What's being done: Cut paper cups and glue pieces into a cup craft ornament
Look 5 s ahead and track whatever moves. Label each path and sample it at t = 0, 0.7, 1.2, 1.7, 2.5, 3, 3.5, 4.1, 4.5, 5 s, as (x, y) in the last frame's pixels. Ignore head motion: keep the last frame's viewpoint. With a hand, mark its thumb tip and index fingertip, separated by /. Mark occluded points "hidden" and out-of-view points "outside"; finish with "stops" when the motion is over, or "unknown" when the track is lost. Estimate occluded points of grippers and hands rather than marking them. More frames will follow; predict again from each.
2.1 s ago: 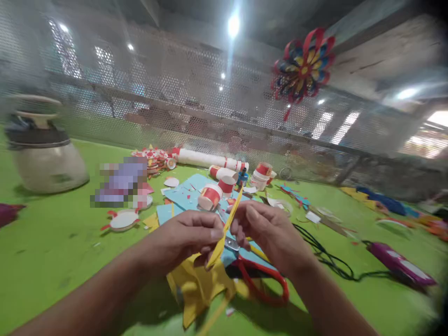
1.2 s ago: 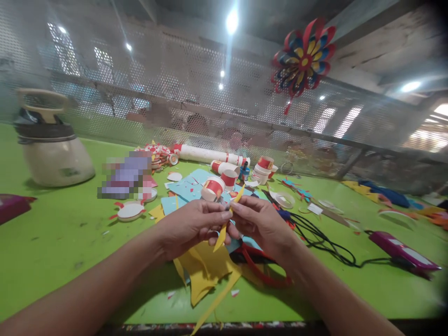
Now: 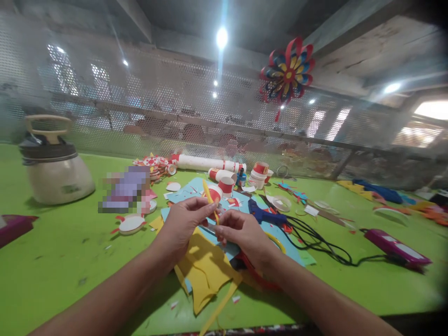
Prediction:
narrow yellow paper strip: (211, 203) (212, 206) (214, 205) (215, 237) (220, 232) (224, 230) (231, 235) (223, 239) (221, 245) (218, 248)
left hand: (220, 203)/(218, 210) (214, 202)/(212, 206) (213, 202)/(210, 201) (229, 230)/(225, 243) (230, 226)/(231, 227) (232, 234)/(228, 238) (227, 236)/(236, 232) (229, 226)/(226, 232) (228, 231)/(226, 235) (229, 226)/(227, 235)
right hand: (212, 229)/(221, 231) (219, 222)/(226, 226) (231, 209)/(232, 206) (233, 231)/(221, 211) (229, 212)/(231, 218) (232, 209)/(236, 216) (237, 206)/(238, 211) (236, 205)/(229, 215) (229, 211)/(229, 220) (227, 213)/(225, 224)

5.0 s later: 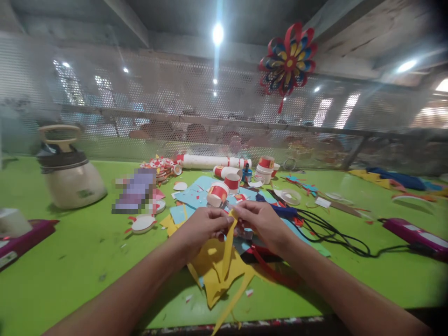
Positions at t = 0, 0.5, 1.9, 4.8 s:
narrow yellow paper strip: (228, 243) (193, 194) (215, 249) hidden
left hand: (238, 221)/(236, 230) (193, 182)/(191, 184) (220, 234)/(223, 235) (213, 231)/(216, 241)
right hand: (235, 207)/(234, 219) (236, 206)/(238, 216) (243, 232)/(237, 217) (255, 166)/(256, 164)

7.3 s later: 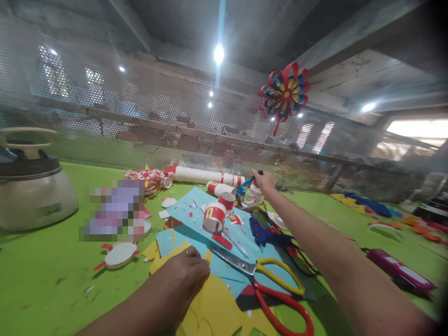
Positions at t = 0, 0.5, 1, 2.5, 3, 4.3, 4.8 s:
black pen with blue tip: (252, 178) (251, 181) (257, 184) (229, 237) stops
right hand: (255, 173)/(257, 172) (254, 175)/(257, 174) (267, 176)/(261, 180) (231, 234)/(231, 238) (230, 234)/(231, 239) (229, 236)/(229, 242) (228, 239)/(230, 243)

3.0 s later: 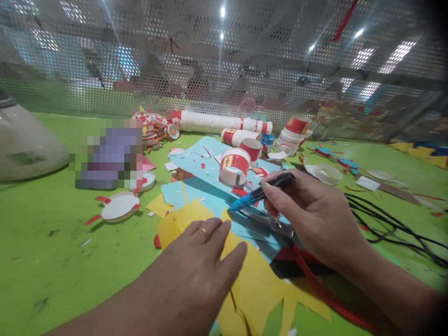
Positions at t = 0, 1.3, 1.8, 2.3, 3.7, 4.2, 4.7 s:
black pen with blue tip: (261, 192) (259, 196) (259, 196) (281, 192) (257, 201) (257, 202) (271, 196)
left hand: (223, 277)/(242, 249) (222, 278)/(239, 253) (223, 277)/(240, 252) (219, 280)/(238, 253) (223, 276)/(235, 261) (223, 278)/(235, 259) (223, 281)/(239, 264)
right hand: (263, 188)/(264, 194) (262, 191)/(263, 200) (260, 195)/(262, 201) (284, 186)/(283, 197) (259, 200)/(258, 202) (258, 203)/(258, 204) (276, 190)/(275, 195)

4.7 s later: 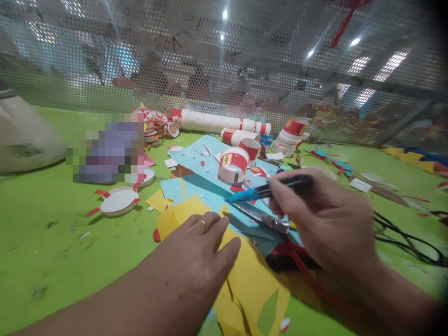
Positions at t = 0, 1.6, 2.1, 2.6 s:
black pen with blue tip: (269, 190) (272, 179) (302, 121) (289, 127)
left hand: (220, 273)/(236, 257) (223, 268)/(237, 255) (226, 257)/(236, 255) (225, 251)/(232, 244)
right hand: (274, 185)/(272, 190) (292, 166)/(288, 170) (317, 109)/(314, 115) (295, 115)/(296, 111)

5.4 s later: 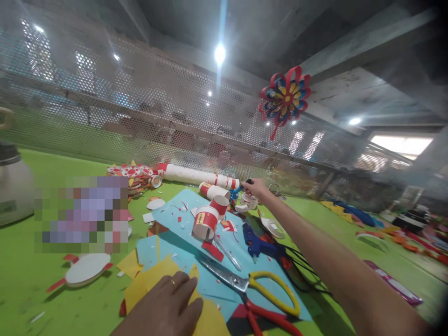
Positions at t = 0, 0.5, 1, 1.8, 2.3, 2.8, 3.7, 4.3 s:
black pen with blue tip: hidden hidden (246, 185) (243, 191) (243, 193) (268, 222) (216, 252) (215, 254)
left hand: (194, 307)/(200, 306) (194, 311)/(200, 309) (190, 311)/(202, 310) (191, 316)/(200, 309) (188, 313)/(202, 311) unknown

